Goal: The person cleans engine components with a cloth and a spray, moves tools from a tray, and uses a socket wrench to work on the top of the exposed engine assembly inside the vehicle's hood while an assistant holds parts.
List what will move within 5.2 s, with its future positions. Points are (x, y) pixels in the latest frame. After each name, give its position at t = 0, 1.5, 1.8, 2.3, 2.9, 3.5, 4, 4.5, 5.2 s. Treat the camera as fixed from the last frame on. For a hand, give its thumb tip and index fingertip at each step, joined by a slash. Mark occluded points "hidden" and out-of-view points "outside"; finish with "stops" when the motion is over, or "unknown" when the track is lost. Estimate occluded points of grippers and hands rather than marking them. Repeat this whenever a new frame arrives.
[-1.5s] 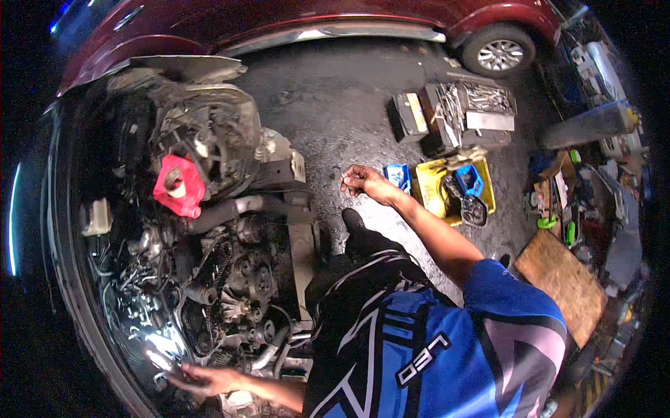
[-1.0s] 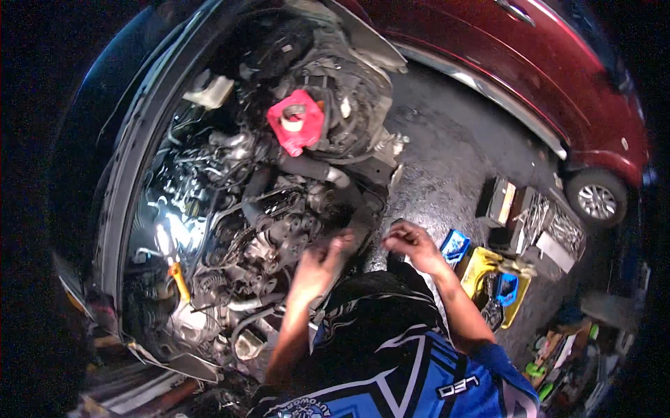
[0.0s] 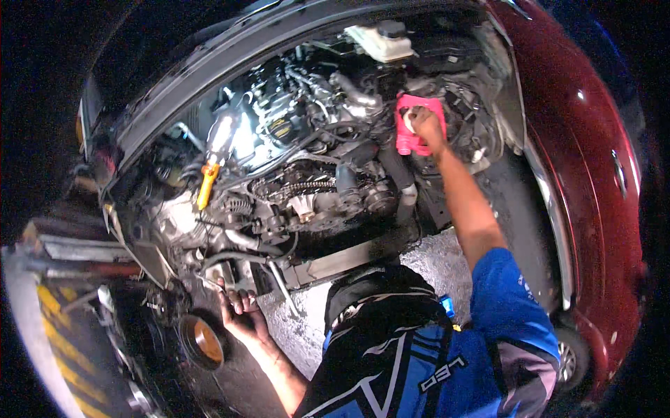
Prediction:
roll of white masking tape: (414, 119) (431, 191) (407, 192) (405, 191) (400, 197) (397, 195) (396, 192) stops
offset ring wrench: (215, 285) (410, 194) (364, 193) (373, 198) (401, 209) (402, 207) stops
left hand: (220, 296)/(221, 279) (427, 212)/(423, 195) (392, 199)/(376, 181) (402, 203)/(382, 178) (410, 216)/(405, 196) (405, 216)/(404, 195) (404, 214)/(401, 193) (402, 212)/(401, 191) (396, 217)/(397, 195)
right hand: (408, 115)/(415, 114) (440, 207)/(430, 198) (423, 212)/(415, 206) (422, 208)/(412, 202) (425, 197)/(408, 199) (418, 197)/(407, 206) (416, 196)/(407, 205) (414, 200)/(404, 204) (418, 196)/(409, 197)

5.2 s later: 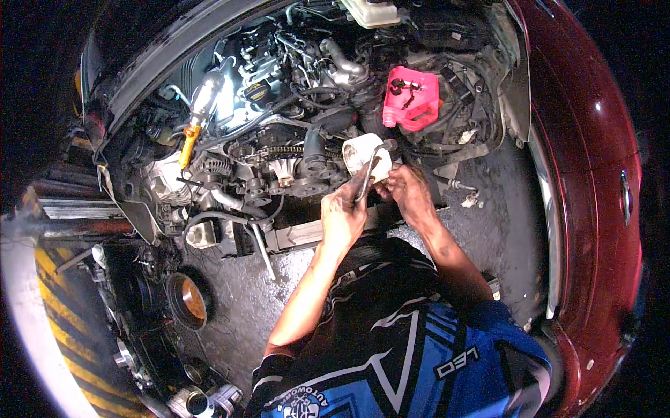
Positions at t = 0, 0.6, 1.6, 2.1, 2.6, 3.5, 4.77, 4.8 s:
roll of white masking tape: (366, 159) (369, 166) (381, 182) (386, 188) (403, 191) (422, 189) (408, 197) (408, 196)
offset ring wrench: (366, 176) (367, 169) (357, 165) (369, 170) (368, 158) (390, 153) (408, 168) (408, 167)
left hand: (363, 190)/(366, 166) (376, 172)/(373, 161) (372, 171)/(366, 165) (375, 177)/(371, 169) (372, 168)/(369, 161) (396, 166)/(393, 158) (414, 188)/(407, 181) (415, 188)/(407, 182)
right hand: (392, 171)/(383, 171) (383, 180)/(385, 169) (389, 182)/(391, 171) (392, 188)/(388, 174) (413, 191)/(410, 182) (434, 191)/(431, 183) (424, 192)/(417, 192) (425, 192)/(419, 191)

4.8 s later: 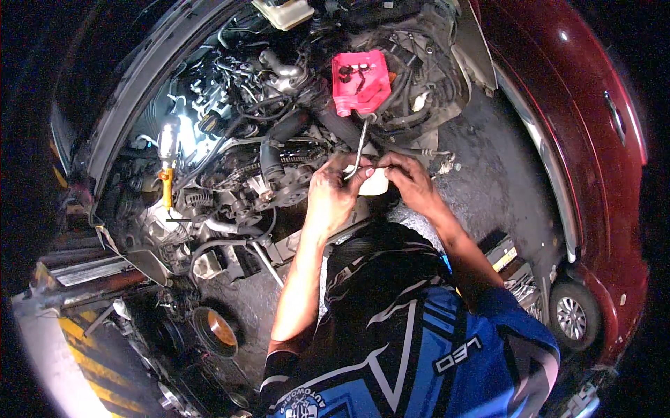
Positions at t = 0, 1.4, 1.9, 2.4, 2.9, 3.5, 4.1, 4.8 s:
roll of white masking tape: (371, 181) (369, 182) (365, 174) (372, 172) (371, 174) (366, 162) (365, 167) (366, 173)
offset ring wrench: (359, 153) (357, 154) (338, 149) (359, 158) (342, 164) (348, 158) (327, 153) (334, 158)
left hand: (372, 171)/(364, 167) (370, 173)/(360, 166) (352, 162)/(346, 155) (361, 171)/(353, 164) (351, 169)/(346, 167) (354, 166)/(344, 160) (337, 160)/(333, 159) (342, 166)/(337, 167)
right hand: (388, 171)/(383, 171) (383, 176)/(379, 171) (377, 176)/(372, 166) (372, 172)/(368, 158) (374, 173)/(373, 161) (372, 180)/(376, 157) (379, 174)/(379, 163) (373, 169)/(377, 152)

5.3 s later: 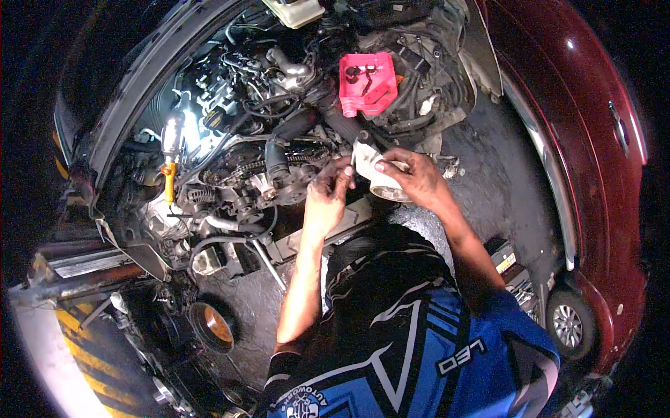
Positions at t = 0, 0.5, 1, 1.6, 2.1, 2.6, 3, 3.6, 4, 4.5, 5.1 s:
roll of white masking tape: (388, 184) (380, 179) (370, 174) (366, 179) (365, 174) (363, 181) (368, 114) (366, 80) stops
offset ring wrench: (353, 167) hidden hidden (357, 164) (341, 161) (340, 167) (297, 185) (234, 213) (240, 210) hidden hidden
torn piece of masking tape: hidden hidden hidden hidden hidden hidden (260, 191) (256, 196) (261, 199) (244, 235) (291, 265)
left hand: (349, 169)/(351, 162) (362, 177)/(355, 175) (345, 164)/(333, 161) (358, 178)/(351, 172) (343, 169)/(338, 167) (343, 178)/(338, 175) (237, 193)/(233, 192) (247, 204)/(245, 205) (254, 204)/(256, 198) (233, 237)/(210, 227) (287, 265)/(289, 256)
right hand: (379, 167)/(382, 167) (366, 165)/(375, 164) (364, 168)/(372, 163) (365, 176)/(361, 165) (363, 179)/(370, 160) (365, 174)/(375, 175) (373, 118)/(376, 104) (306, 171)/(297, 161) (268, 204)/(259, 186) (255, 229)/(253, 221) (302, 264)/(312, 252)

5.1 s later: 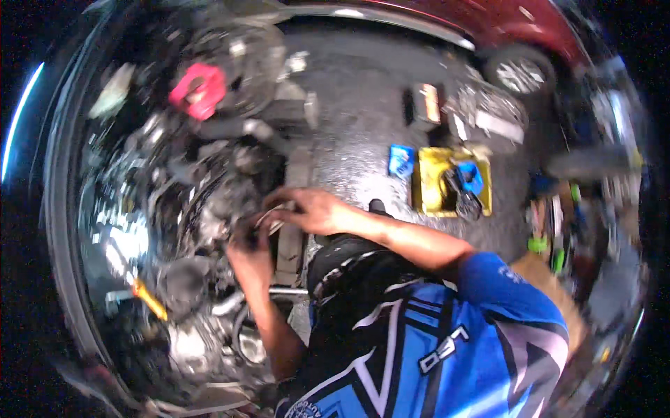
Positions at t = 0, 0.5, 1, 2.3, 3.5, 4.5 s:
torn piece of masking tape: (272, 223) (373, 181) (406, 184) (459, 200) hidden hidden
left hand: (267, 222)/(261, 214) (363, 188)/(363, 184) (407, 183)/(402, 176) (451, 197)/(450, 194) (409, 261)/(397, 260) (336, 310)/(338, 313)
right hand: (279, 213)/(277, 200) (365, 185)/(365, 181) (416, 183)/(412, 181) (461, 219)/(461, 212) (483, 219)/(484, 218) (388, 178)/(386, 180)

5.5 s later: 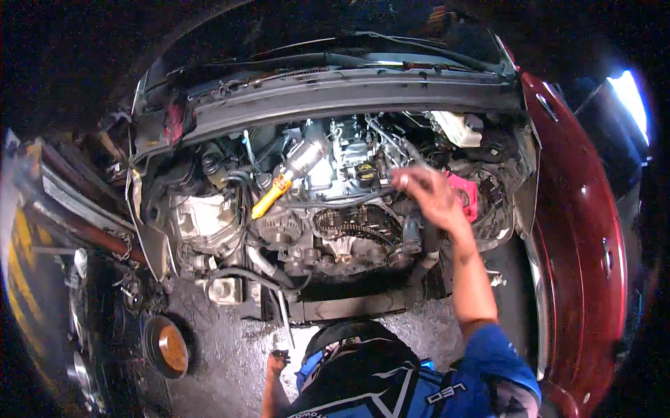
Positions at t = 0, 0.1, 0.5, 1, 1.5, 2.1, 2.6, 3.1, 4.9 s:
left hand: (279, 352)/(284, 351) (281, 349)/(282, 351) (251, 345)/(256, 345) (290, 365)/(294, 365) (243, 297)/(243, 300) (275, 71)/(254, 60) (273, 75)/(250, 66) stops
right hand: (404, 181)/(398, 173) (410, 126)/(408, 123) (307, 68)/(306, 62) (294, 66)/(287, 55) (419, 160)/(422, 153) (419, 151)/(416, 146) (408, 145)/(402, 143) (404, 142)/(398, 140) (413, 146)/(417, 148)

